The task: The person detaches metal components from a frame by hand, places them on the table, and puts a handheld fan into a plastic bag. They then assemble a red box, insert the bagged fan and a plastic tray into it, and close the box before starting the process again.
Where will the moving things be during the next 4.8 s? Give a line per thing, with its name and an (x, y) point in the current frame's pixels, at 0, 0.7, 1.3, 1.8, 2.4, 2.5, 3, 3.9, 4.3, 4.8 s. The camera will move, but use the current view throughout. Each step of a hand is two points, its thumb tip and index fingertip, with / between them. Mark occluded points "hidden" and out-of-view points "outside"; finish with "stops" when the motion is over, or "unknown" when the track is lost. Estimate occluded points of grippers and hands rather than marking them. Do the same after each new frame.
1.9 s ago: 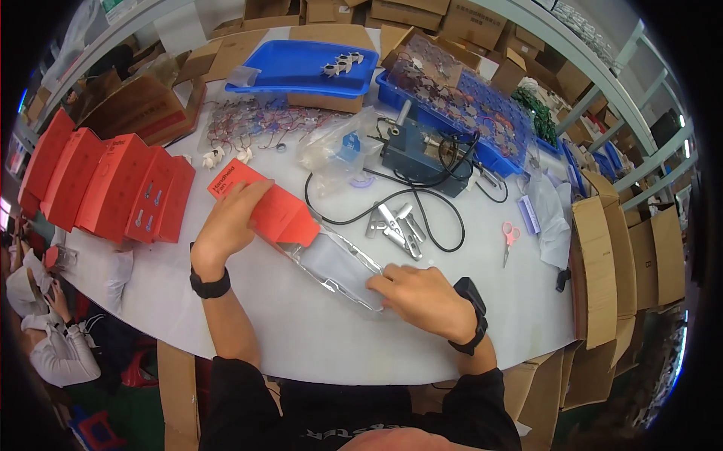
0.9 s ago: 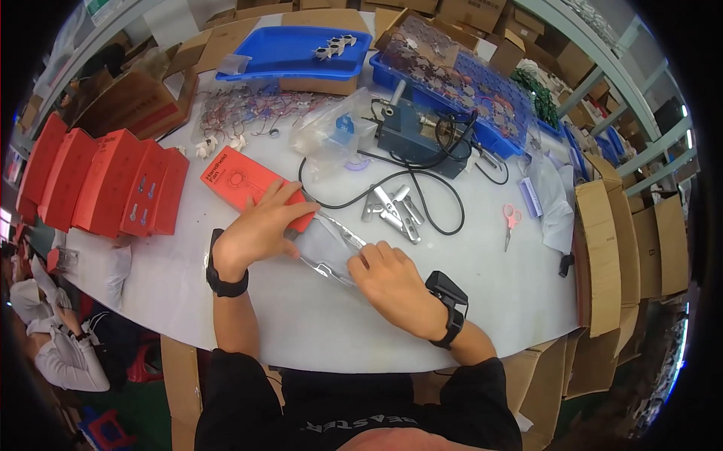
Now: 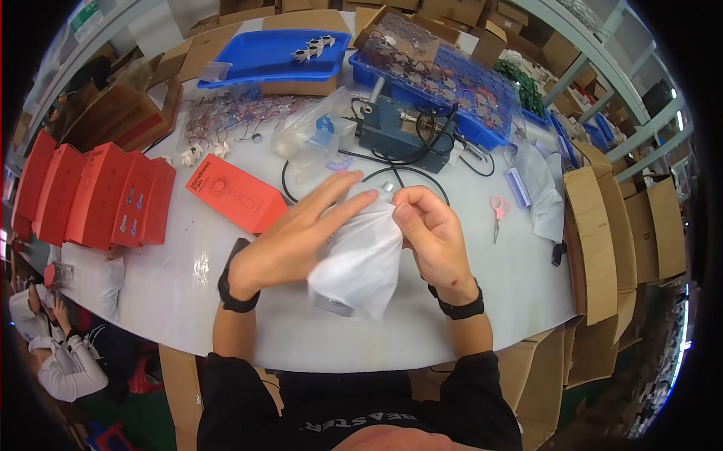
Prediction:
grey fan in white bag: (359, 255) (320, 186) (304, 211) (322, 238) (307, 207) (318, 205) (282, 225) (284, 229) (283, 227) (285, 221)
left hand: (334, 266)/(361, 192) (290, 215)/(277, 154) (242, 165)/(260, 147) (285, 181)/(307, 177) (241, 163)/(269, 156) (253, 175)/(276, 164) (226, 149)/(253, 147) (223, 151)/(252, 147) (224, 152)/(253, 149) (225, 148)/(245, 141)
right hand: (396, 207)/(388, 206) (397, 215)/(404, 197) (363, 250)/(355, 195) (341, 280)/(368, 192) (356, 277)/(345, 212) (357, 278)/(334, 221) (328, 295)/(307, 255) (304, 316)/(292, 278) (305, 312)/(291, 276) unknown

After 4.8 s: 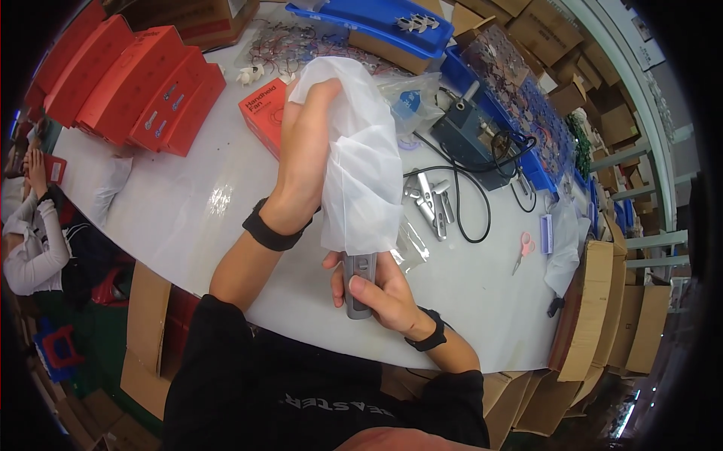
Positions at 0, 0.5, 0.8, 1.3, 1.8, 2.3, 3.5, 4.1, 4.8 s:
red handheld fan box: (267, 115) (267, 115) (267, 115) (267, 115) (267, 115) (267, 115) (267, 115) (267, 115) (288, 122)
grey fan in white bag: (361, 183) (411, 170) (440, 159) (335, 255) (324, 286) (323, 284) (324, 312) (315, 220) (396, 226)
left hand: (333, 79)/(349, 82) (406, 151)/(420, 138) (440, 193)/(449, 128) (333, 307)/(377, 265) (327, 304)/(313, 260) (326, 299)/(313, 245) (339, 317)/(331, 279) (351, 280)/(392, 280) (355, 185)/(376, 151)

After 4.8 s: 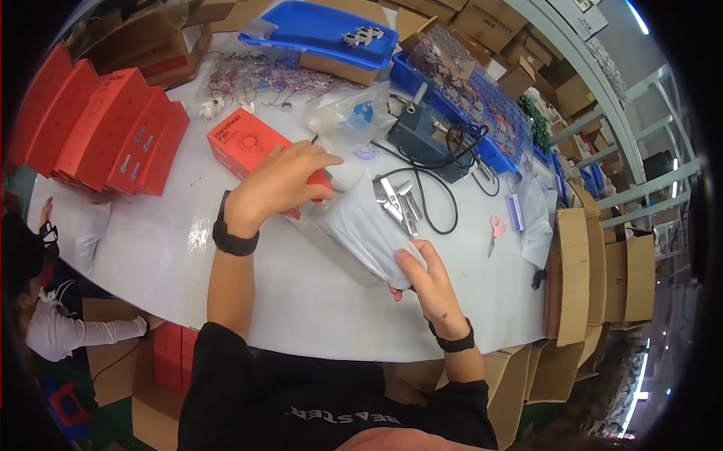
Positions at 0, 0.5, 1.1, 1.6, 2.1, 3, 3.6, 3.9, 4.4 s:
clear plastic tray: (345, 246) (345, 246) (345, 246) (346, 231) (337, 226) (361, 223) (357, 216) (352, 220) (347, 219)
grey fan in white bag: (367, 231) (359, 235) (346, 228) (345, 226) (336, 219) (364, 221) (362, 216) (355, 221) (351, 219)
left hand: (324, 200)/(339, 166) (311, 199)/(327, 182) (300, 177)/(318, 169) (297, 177)/(313, 165) (282, 196)/(288, 168) (338, 248)/(342, 237) (338, 267)/(354, 238) (332, 271)/(352, 246) (331, 265)/(333, 252)
right hand: (402, 250)/(394, 249) (398, 242)/(389, 255) (377, 245)/(389, 243) (374, 278)/(392, 259) (351, 260)/(364, 212) (371, 258)/(380, 212) (354, 267)/(389, 210) (352, 274)/(383, 210) (345, 272)/(381, 213)

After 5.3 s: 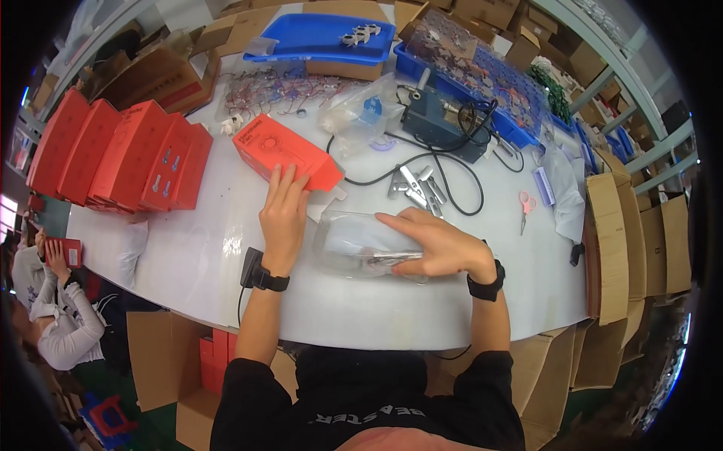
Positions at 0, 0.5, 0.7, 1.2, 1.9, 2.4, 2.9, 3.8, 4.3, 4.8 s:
red handheld fan box: (285, 156) (284, 153) (289, 152) (300, 156) (350, 180) (364, 172) (373, 179) (362, 181) (384, 177) (401, 188)
clear plastic tray: (367, 247) (352, 200) (343, 202) (339, 205) (353, 183) (364, 177) (371, 188) hidden hidden hidden
grey fan in white bag: (371, 239) (353, 195) (342, 198) (338, 204) (353, 178) (360, 171) (371, 182) hidden hidden hidden
left hand: (305, 191)/(304, 177) (296, 187)/(295, 181) (300, 189)/(300, 182) (304, 189)/(301, 182) (306, 126)/(313, 137) (319, 150)/(328, 150) (354, 212)/(347, 170) (354, 189)/(367, 152) (359, 152)/(370, 145) (387, 155)/(403, 153)
right hand: (399, 271)/(382, 214) (377, 235)/(378, 180) (349, 240)/(364, 186) (362, 239)/(364, 183) (388, 219)/(403, 175) (397, 224)/(396, 198) (398, 189)/(409, 140) (378, 204)/(378, 155) (402, 195)/(397, 162) (406, 198)/(407, 160)

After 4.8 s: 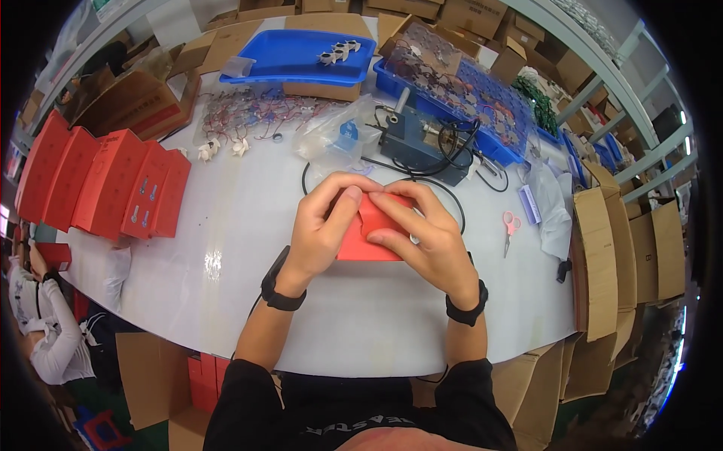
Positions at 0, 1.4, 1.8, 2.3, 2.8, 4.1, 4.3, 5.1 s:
red handheld fan box: (367, 230) (358, 239) (356, 239) (348, 249) (349, 253) (367, 248) (369, 232) (372, 231)
left hand: (355, 191)/(372, 187) (338, 228)/(357, 190) (331, 236)/(354, 192) (335, 241)/(346, 212) (334, 273)/(352, 224) (354, 217)/(372, 199) (351, 239)/(367, 179) (358, 248)/(370, 170)
right hand: (376, 234)/(377, 196) (372, 230)/(367, 201) (367, 233)/(361, 205) (357, 242)/(358, 217) (360, 252)/(363, 235) (368, 236)/(369, 215) (376, 232)/(382, 210) (375, 240)/(373, 200)

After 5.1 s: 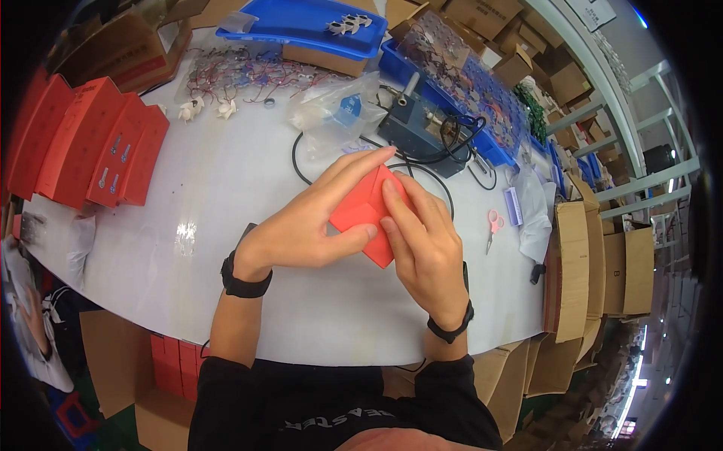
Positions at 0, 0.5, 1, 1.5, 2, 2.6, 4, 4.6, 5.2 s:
red handheld fan box: (368, 214) (319, 209) (268, 236) (77, 170) (55, 127) stops
grey fan in white bag: hidden (100, 261) (100, 261) (100, 261) (100, 261) (109, 266) (324, 255) (353, 264) (340, 259)
fan in white bag: (78, 246) hidden hidden hidden hidden (123, 288) (224, 166) stops
left hand: (365, 234)/(387, 151) (309, 227)/(319, 150) (252, 293)/(230, 231) (78, 249)/(46, 224) unknown
right hand: (380, 226)/(388, 184) (327, 253)/(366, 163) (319, 266)/(312, 207) (333, 268)/(320, 214) (332, 268)/(320, 219) (296, 288)/(275, 247) (345, 280)/(350, 227) (370, 294)/(379, 269) (375, 289)/(387, 283)

